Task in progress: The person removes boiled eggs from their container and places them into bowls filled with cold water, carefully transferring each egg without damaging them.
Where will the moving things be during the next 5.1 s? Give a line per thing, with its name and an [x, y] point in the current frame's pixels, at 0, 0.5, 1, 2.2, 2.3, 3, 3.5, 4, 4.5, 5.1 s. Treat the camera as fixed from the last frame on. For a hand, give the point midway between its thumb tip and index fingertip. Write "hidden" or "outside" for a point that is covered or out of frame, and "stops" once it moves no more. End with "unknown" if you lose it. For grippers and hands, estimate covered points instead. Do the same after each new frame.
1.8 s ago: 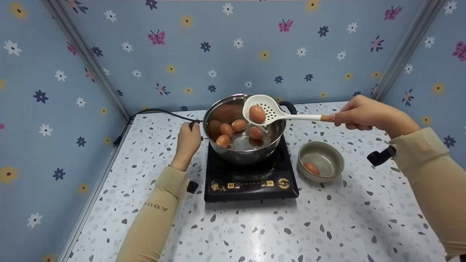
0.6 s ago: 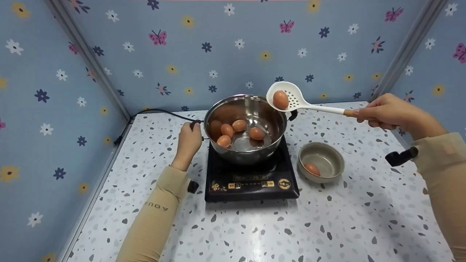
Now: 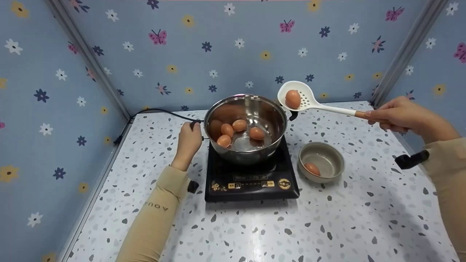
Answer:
white slotted spoon with wooden handle: [318, 106] [325, 108] [332, 111] [337, 136] [337, 139] [339, 148] [343, 152] [347, 147] [344, 143] [344, 128]
brown egg: [293, 99] [301, 101] [309, 104] [313, 131] [313, 134] [313, 147] [316, 155] [319, 159] [320, 163] [323, 157]
right hand: [359, 118] [366, 121] [372, 126] [379, 143] [378, 145] [380, 154] [386, 155] [391, 152] [390, 147] [390, 140]

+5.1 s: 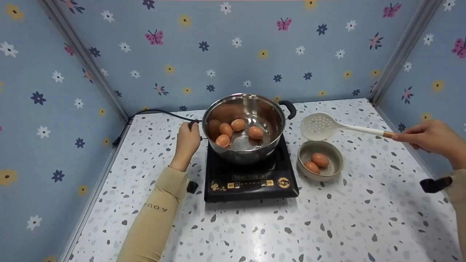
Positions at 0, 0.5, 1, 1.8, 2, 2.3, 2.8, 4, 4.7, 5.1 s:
white slotted spoon with wooden handle: [342, 126] [345, 107] [340, 99] [323, 100] [319, 99] [312, 98] [296, 101] [263, 116] [254, 119] [253, 120]
right hand: [389, 137] [386, 126] [375, 120] [357, 123] [353, 123] [347, 122] [334, 121] [305, 126] [291, 125] [287, 126]

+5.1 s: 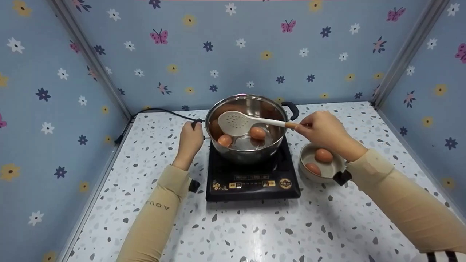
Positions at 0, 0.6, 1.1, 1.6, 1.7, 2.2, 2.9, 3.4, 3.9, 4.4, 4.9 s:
white slotted spoon with wooden handle: [256, 120] [251, 134] [255, 138] [255, 135] [256, 129] [265, 126] [259, 139] [257, 136] [261, 130] [269, 124] [282, 119]
brown egg: [225, 140] hidden hidden hidden hidden hidden [239, 149] [234, 140] [237, 133] [247, 126] [258, 118]
right hand: [290, 127] [289, 133] [296, 133] [296, 128] [296, 124] [298, 121] [300, 130] [298, 131] [302, 129] [313, 128] [326, 127]

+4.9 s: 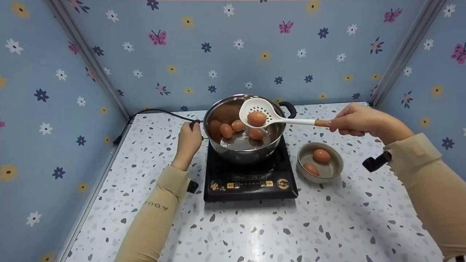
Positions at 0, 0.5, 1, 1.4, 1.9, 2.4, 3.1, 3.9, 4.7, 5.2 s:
white slotted spoon with wooden handle: [280, 119] [287, 113] [302, 106] [311, 103] [322, 104] [328, 107] [332, 118] [334, 139] [342, 150] [344, 152]
brown egg: [256, 119] [264, 111] [279, 102] [288, 99] [297, 99] [304, 102] [310, 111] [311, 134] [318, 152] [321, 162]
right hand: [324, 127] [332, 123] [347, 120] [354, 119] [362, 121] [368, 126] [371, 139] [377, 156] [388, 163] [391, 161]

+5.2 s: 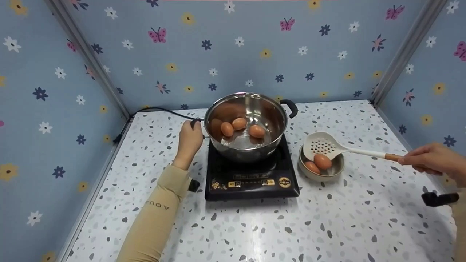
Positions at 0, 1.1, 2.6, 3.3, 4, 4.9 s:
white slotted spoon with wooden handle: [346, 150] [348, 116] [315, 103] [297, 103] [284, 108] [279, 109]
brown egg: [323, 161] [330, 169] stops
right hand: [393, 160] [387, 138] [355, 124] [339, 119] [324, 118] [312, 113]

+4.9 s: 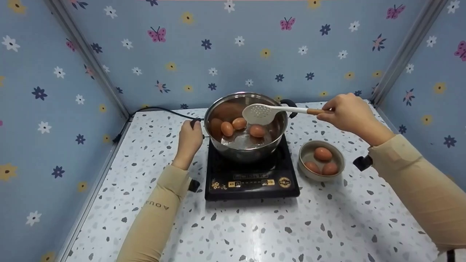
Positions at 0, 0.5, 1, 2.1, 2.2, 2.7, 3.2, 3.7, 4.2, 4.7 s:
white slotted spoon with wooden handle: [279, 108] [280, 112] [278, 119] [261, 135] [260, 135] [259, 132] [263, 125] [277, 113] [294, 106] [306, 102]
brown egg: [257, 131] [257, 134] [256, 142] [236, 147] [233, 146] [233, 138] [238, 126] [256, 108] [270, 100] [283, 95]
right hand: [312, 113] [312, 112] [311, 112] [304, 124] [304, 124] [302, 126] [305, 126] [318, 120] [335, 115] [347, 113]

